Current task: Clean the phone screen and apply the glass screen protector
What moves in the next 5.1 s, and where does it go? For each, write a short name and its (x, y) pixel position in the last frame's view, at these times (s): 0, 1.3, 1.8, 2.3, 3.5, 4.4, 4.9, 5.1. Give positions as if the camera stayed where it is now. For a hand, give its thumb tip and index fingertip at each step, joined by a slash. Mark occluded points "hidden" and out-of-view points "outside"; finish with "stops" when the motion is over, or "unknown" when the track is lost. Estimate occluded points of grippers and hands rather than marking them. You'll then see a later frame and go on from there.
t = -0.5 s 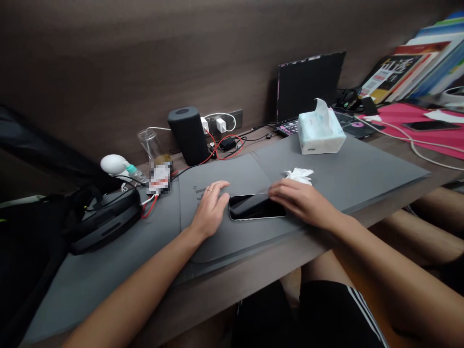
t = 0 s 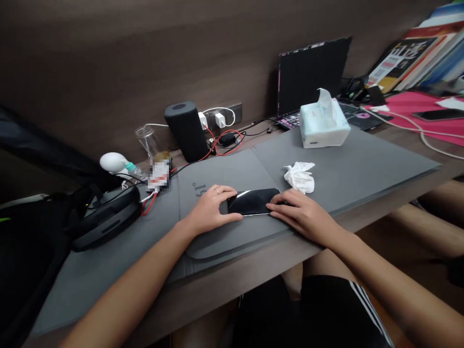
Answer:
crumpled white tissue: (300, 178) (294, 177) (267, 198) (254, 200) (266, 202) (262, 202) (271, 202) (267, 201)
right hand: (274, 213)/(265, 208) (295, 187)/(283, 179) (268, 200)/(267, 204) (256, 199)/(255, 204) (267, 201)/(268, 206) (260, 202)/(261, 206) (265, 202)/(266, 205) (264, 201)/(265, 206)

